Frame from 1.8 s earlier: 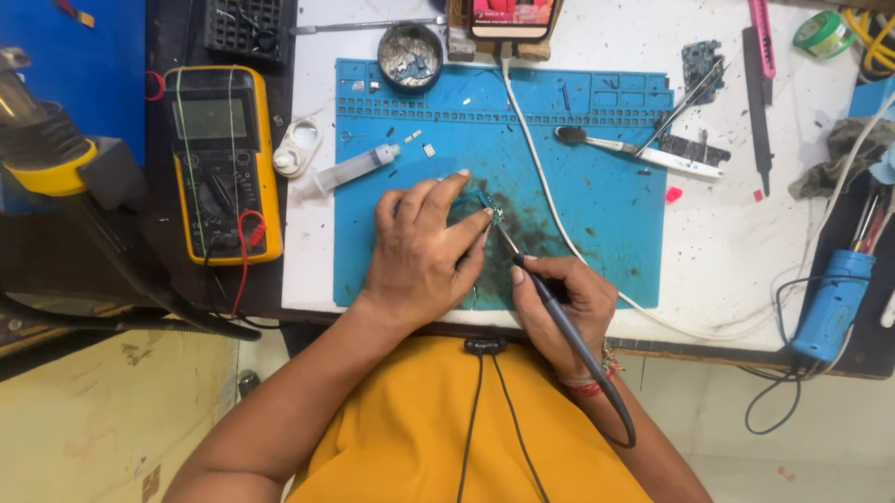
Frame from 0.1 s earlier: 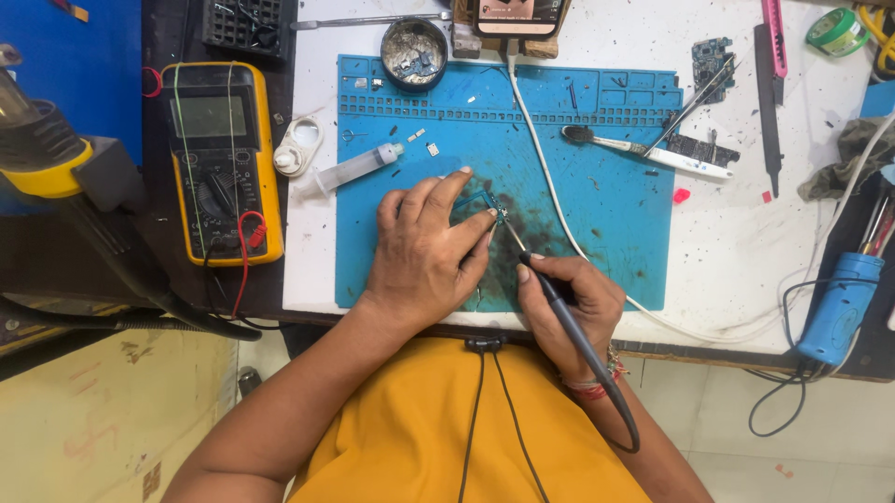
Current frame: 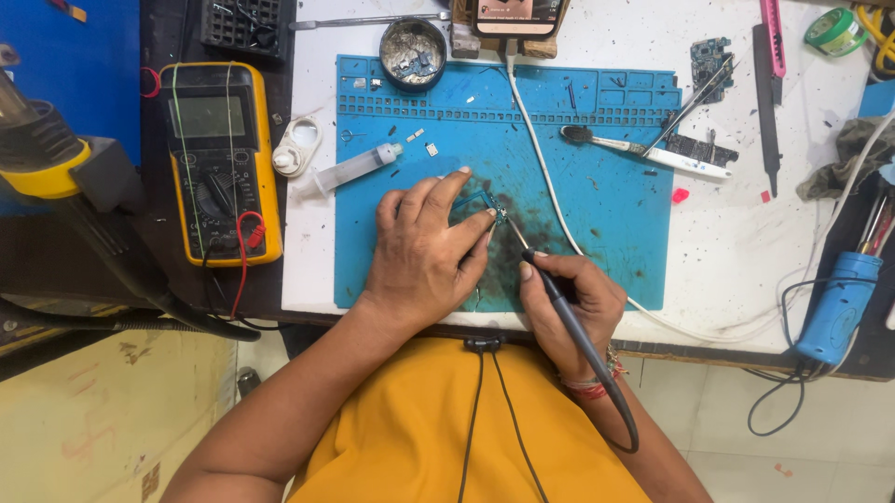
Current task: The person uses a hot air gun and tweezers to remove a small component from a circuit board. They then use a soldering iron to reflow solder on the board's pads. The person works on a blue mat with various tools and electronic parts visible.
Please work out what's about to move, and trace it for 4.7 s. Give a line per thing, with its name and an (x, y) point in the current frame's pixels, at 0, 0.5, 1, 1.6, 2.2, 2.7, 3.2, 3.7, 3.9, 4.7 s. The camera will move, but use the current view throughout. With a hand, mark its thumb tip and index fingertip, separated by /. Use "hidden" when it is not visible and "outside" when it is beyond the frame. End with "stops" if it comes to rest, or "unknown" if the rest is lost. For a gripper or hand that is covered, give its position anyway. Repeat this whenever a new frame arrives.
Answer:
left hand: (486, 243)/(489, 218) (487, 243)/(489, 218) (486, 244)/(489, 219) (487, 242)/(488, 218) (485, 241)/(487, 216) (484, 240)/(486, 215) (485, 246)/(485, 221) (483, 253)/(484, 226) (482, 250)/(480, 219) (484, 246)/(479, 202)

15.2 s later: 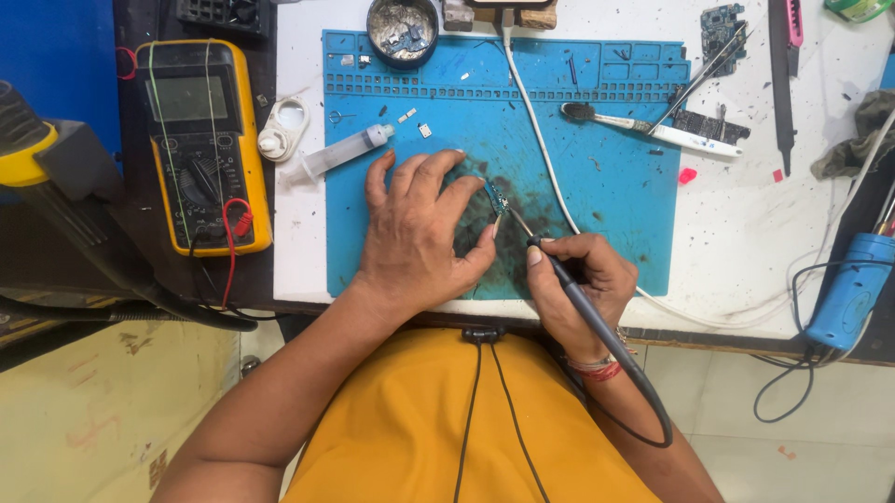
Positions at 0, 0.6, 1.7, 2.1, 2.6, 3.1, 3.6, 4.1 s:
right hand: (539, 249)/(549, 246) (539, 249)/(550, 246) (539, 250)/(549, 247) (539, 249)/(550, 248) (528, 246)/(539, 241) (533, 243)/(544, 237) (532, 242)/(545, 238) (546, 232)/(559, 227)

